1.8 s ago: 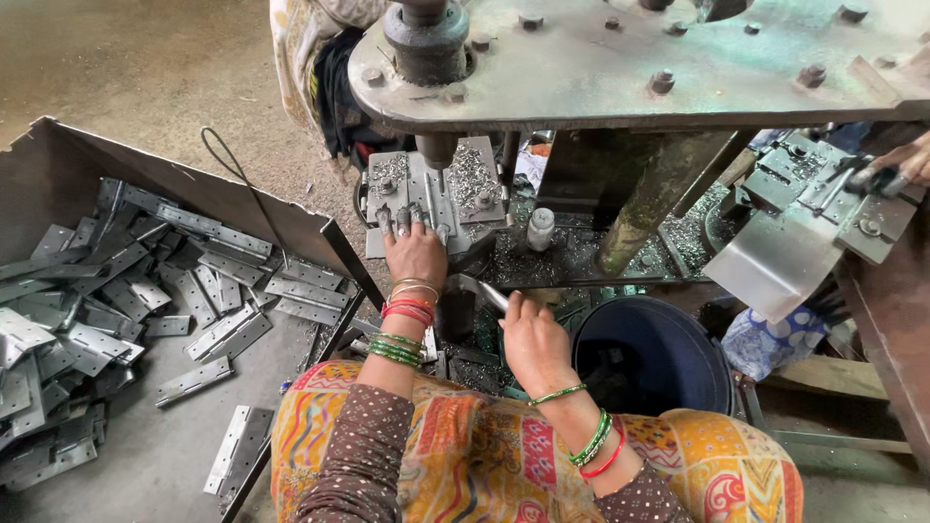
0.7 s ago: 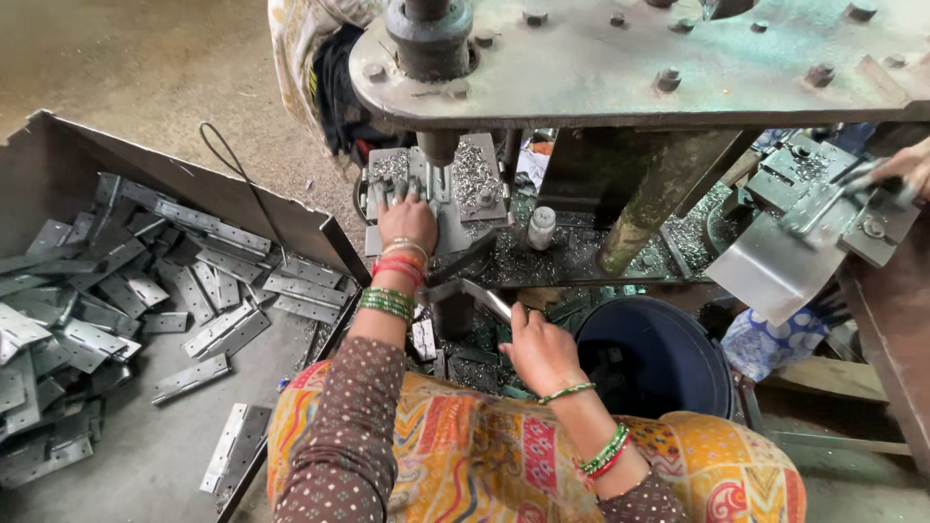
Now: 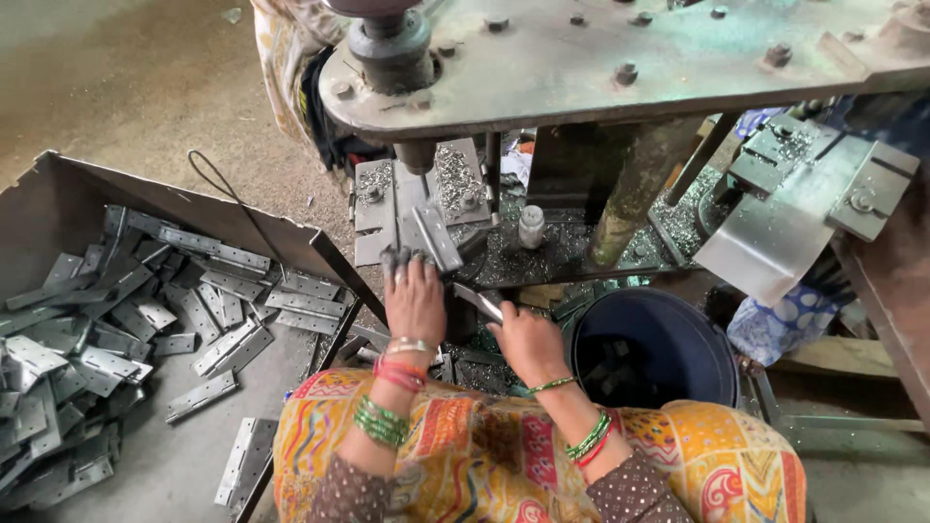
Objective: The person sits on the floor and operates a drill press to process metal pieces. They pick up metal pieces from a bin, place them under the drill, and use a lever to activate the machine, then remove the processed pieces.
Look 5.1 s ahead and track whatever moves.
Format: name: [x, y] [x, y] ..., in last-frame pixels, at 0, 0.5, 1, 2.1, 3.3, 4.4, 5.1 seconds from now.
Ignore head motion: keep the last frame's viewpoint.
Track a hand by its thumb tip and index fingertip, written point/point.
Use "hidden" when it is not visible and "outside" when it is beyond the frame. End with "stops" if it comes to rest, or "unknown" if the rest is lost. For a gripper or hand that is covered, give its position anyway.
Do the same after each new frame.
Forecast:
steel hinge: [434, 237] [410, 199] [420, 231] [410, 211] [412, 201] [413, 182] [403, 168]
left hand: [431, 274]/[426, 264] [412, 227]/[403, 226] [428, 256]/[408, 240] [418, 248]/[414, 248] [416, 235]/[414, 240] [408, 220]/[409, 221] [408, 273]/[401, 242]
right hand: [490, 325]/[507, 314] [488, 326]/[507, 313] [487, 325]/[507, 322] [503, 379]/[519, 345] [497, 363]/[512, 319] [502, 375]/[514, 321] [497, 360]/[514, 318]

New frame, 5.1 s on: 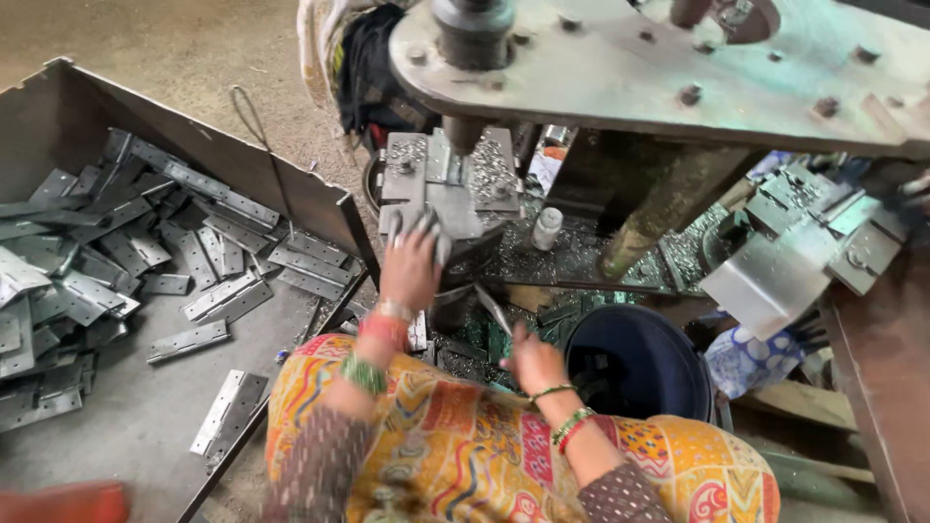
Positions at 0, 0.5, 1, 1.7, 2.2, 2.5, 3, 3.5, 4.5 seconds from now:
bent steel lever handle: [496, 311] [519, 294] [506, 282] [511, 285] [511, 284] [511, 278] [510, 291] [504, 303] [499, 322]
steel hinge: [228, 414] [228, 414] [228, 414] [240, 378] [245, 383] [240, 386] [223, 413] [430, 251] [438, 210]
left hand: [437, 260]/[435, 229] [449, 313]/[441, 289] [258, 340]/[251, 323] [223, 396]/[217, 397] [248, 357]/[211, 346] [214, 375]/[203, 356] [210, 408]/[217, 395] [432, 279]/[432, 271] [448, 247]/[445, 244]
right hand: [502, 360]/[525, 322] [532, 320]/[542, 294] [526, 311]/[531, 287] [530, 312]/[534, 285] [528, 310]/[533, 282] [524, 311]/[533, 278] [523, 326]/[531, 291] [522, 339]/[532, 307] [515, 374]/[535, 351]

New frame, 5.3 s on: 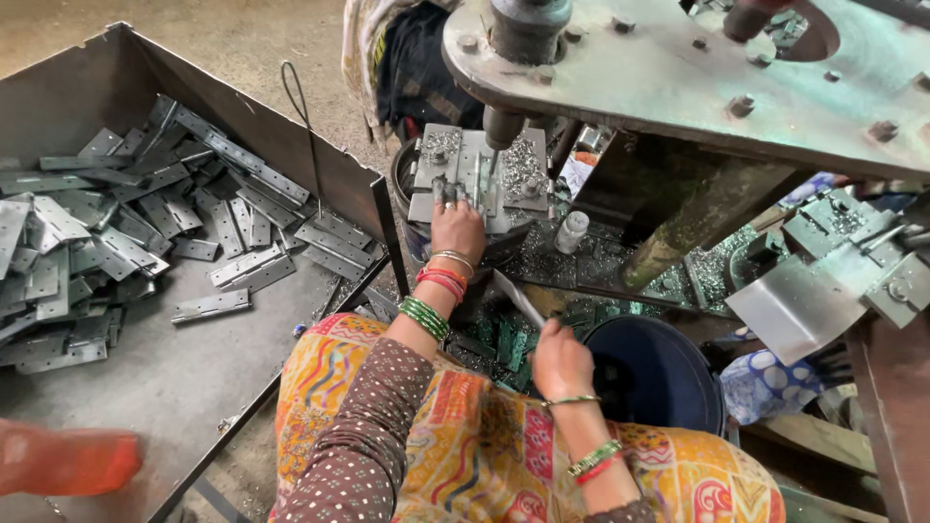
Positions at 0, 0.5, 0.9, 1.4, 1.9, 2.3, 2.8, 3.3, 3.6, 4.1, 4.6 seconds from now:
bent steel lever handle: [520, 299] [520, 298] [514, 313] [512, 323] [527, 304] [523, 300] [522, 303] [514, 316] [511, 315] [515, 312] [524, 313]
steel hinge: [477, 177] [475, 165] [477, 167] [478, 161] [499, 238] [484, 169] [477, 213] [471, 207] [453, 172] [459, 180] [477, 197]
left hand: [472, 221]/[469, 221] [472, 206]/[470, 207] [466, 205]/[464, 208] [465, 189]/[461, 195] [476, 252]/[482, 237] [475, 205]/[474, 201] [474, 251]/[465, 240] [467, 230]/[460, 218] [445, 206]/[437, 195] [427, 185]/[425, 167] [480, 229]/[468, 235]
right hand: [531, 365]/[555, 345] [530, 356]/[552, 331] [524, 366]/[547, 344] [520, 382]/[542, 360] [531, 328]/[548, 322] [530, 331]/[547, 317] [530, 338]/[545, 315] [524, 363]/[546, 347] [519, 381]/[543, 354] [524, 354]/[544, 335] [529, 350]/[547, 325]

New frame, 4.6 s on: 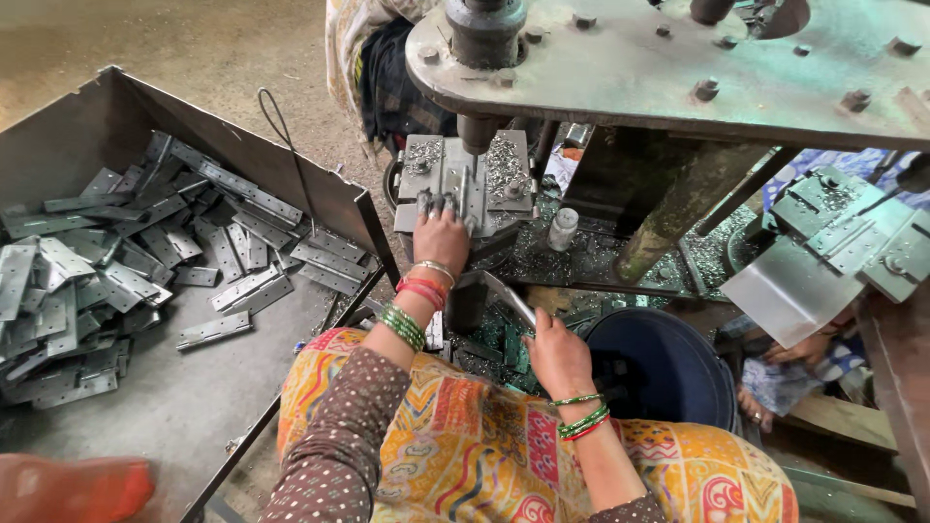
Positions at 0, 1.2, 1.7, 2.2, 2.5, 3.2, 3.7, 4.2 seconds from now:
bent steel lever handle: [517, 304] [514, 299] [509, 299] [509, 301] [516, 271] [521, 266] [526, 256] [526, 256]
steel hinge: [461, 193] [463, 174] [459, 170] [458, 137] stops
left hand: [468, 225]/[457, 232] [455, 208]/[455, 211] [446, 209]/[445, 215] [434, 200]/[433, 202] [345, 308]/[372, 289] [362, 307]/[388, 291] [435, 288]/[447, 299] [441, 289]/[447, 297]
right hand: [526, 339]/[542, 313] [522, 351]/[546, 320] [519, 355]/[542, 323] [517, 347]/[537, 316] [527, 307]/[539, 271] [526, 302]/[540, 271] [315, 205]/[284, 166] [291, 113]/[278, 100]

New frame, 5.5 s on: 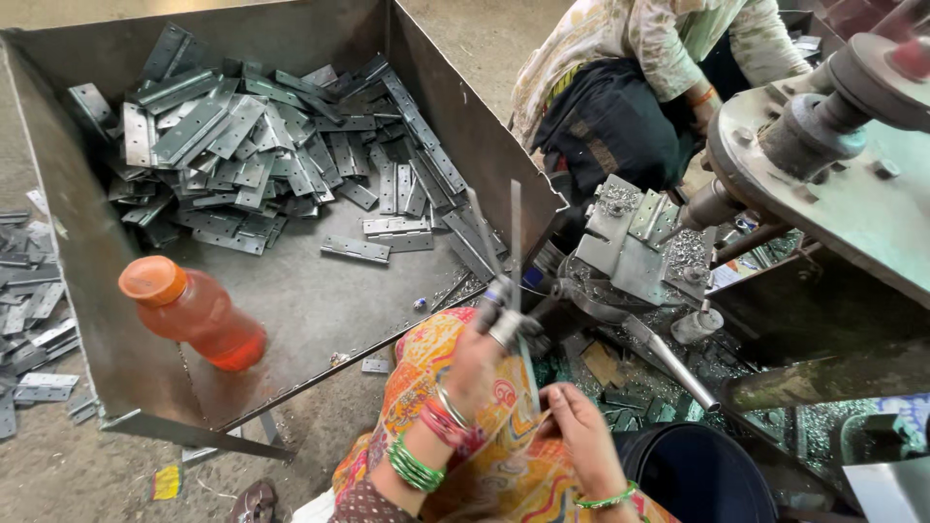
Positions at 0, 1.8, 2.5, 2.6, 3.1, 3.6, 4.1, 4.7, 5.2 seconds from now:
bent steel lever handle: [680, 372] hidden [659, 364] [661, 363] [658, 370] [655, 368] [646, 367] [639, 363] [622, 379]
bent wire rake: [497, 247] [230, 133] [339, 296] [340, 292] [371, 184] [387, 255] [506, 160] hidden hidden
left hand: [507, 318]/[503, 286] [276, 178]/[271, 180] [356, 366]/[348, 344] [352, 373]/[345, 346] [378, 233]/[375, 225] [382, 317]/[378, 297] [506, 226]/[490, 200] [430, 218]/[407, 205] [417, 273]/[426, 263]

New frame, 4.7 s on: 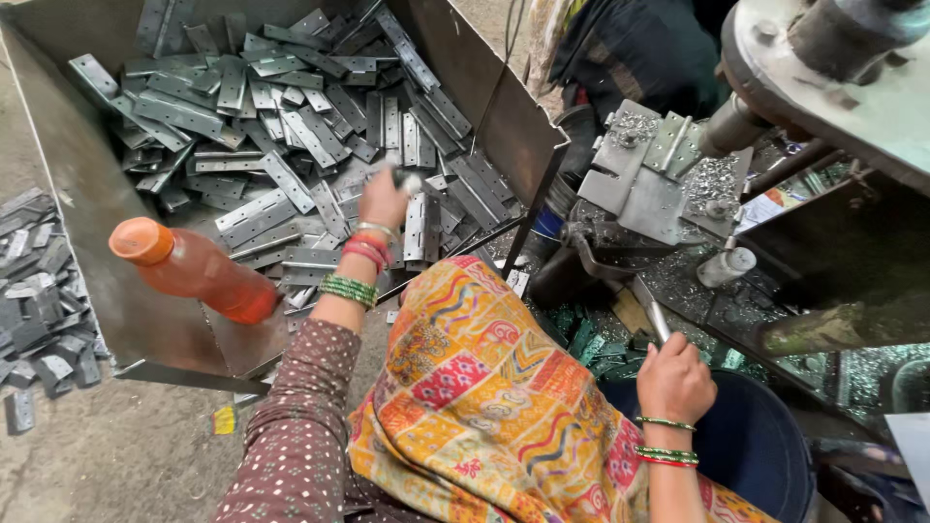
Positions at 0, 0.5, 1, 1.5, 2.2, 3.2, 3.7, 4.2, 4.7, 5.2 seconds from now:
bent steel lever handle: [652, 314] [635, 333] [579, 298] [524, 264] [638, 312] [613, 318] [620, 312] [625, 309] [631, 315] [639, 309]
steel hinge: hidden hidden hidden hidden [632, 207] [631, 173] [642, 171] [647, 161] [652, 161] [639, 209]
left hand: [421, 178]/[397, 166] [415, 237]/[425, 226] [457, 240]/[471, 220] [544, 243]/[572, 229] [609, 236]/[627, 218] [614, 205]/[610, 204] [615, 203]/[615, 206] [613, 191]/[611, 197] [617, 198]/[611, 204] [629, 224]/[630, 216]
right hand: [652, 345]/[673, 352] [637, 362]/[641, 371] [483, 317]/[486, 320] [516, 305]/[517, 304] [641, 342]/[650, 347] [595, 370]/[634, 352] [600, 364]/[637, 350] [598, 364]/[648, 338] [620, 353]/[646, 349] [632, 338]/[654, 338]

